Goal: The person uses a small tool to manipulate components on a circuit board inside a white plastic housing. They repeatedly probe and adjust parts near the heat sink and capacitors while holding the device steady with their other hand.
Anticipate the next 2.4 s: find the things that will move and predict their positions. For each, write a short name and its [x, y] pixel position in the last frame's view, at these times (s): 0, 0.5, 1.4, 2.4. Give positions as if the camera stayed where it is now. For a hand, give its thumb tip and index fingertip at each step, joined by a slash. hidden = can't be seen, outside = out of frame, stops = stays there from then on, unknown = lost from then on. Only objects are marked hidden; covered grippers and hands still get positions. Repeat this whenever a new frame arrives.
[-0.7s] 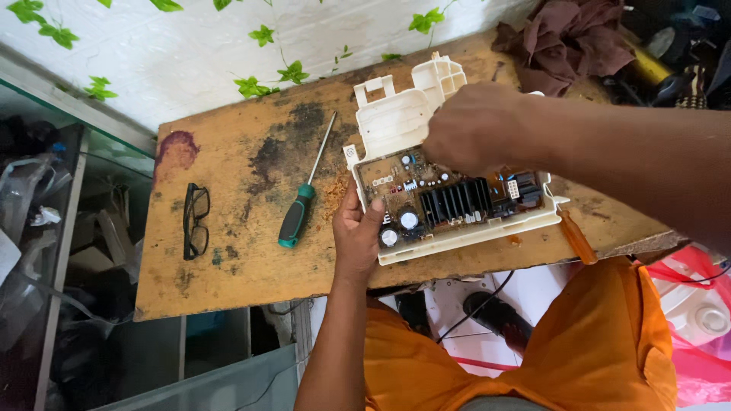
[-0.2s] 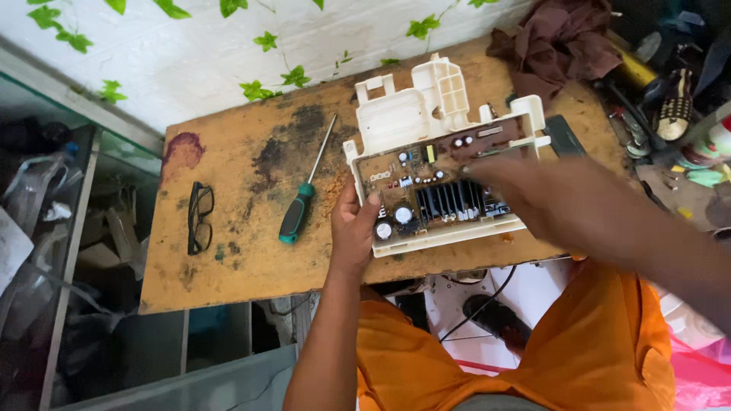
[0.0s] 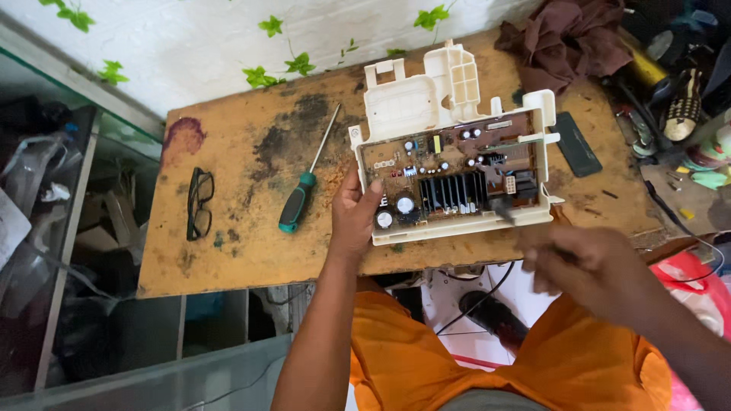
small thin brush tool: [537, 236] [619, 244] [500, 158] [503, 153]
right hand: [537, 258]/[520, 258] [598, 244]/[579, 219] [473, 165]/[471, 153] [469, 156]/[469, 157]

